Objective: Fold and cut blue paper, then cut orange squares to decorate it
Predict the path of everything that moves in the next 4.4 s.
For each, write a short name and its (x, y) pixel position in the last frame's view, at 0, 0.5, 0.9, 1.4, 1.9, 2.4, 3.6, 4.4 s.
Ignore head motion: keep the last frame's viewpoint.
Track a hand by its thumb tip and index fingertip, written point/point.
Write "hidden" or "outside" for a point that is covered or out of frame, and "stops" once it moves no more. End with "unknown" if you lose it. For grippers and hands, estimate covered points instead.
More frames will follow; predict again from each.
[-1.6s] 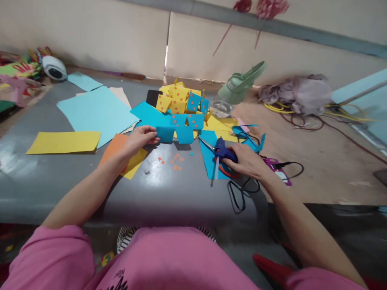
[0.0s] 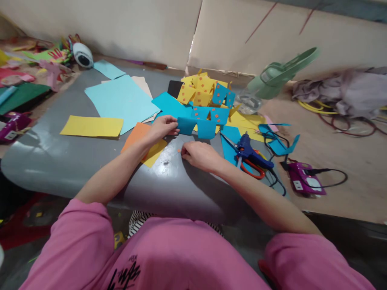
folded notched blue paper: (195, 127) (186, 125) (186, 126) (186, 126) (187, 126) (187, 124) (197, 130) (198, 128)
right hand: (184, 154)/(184, 157) (184, 125)/(188, 123) (183, 119)/(186, 117) (186, 118)/(185, 116) (188, 118)/(184, 119) (187, 123)/(180, 120) (250, 156)/(249, 153) unknown

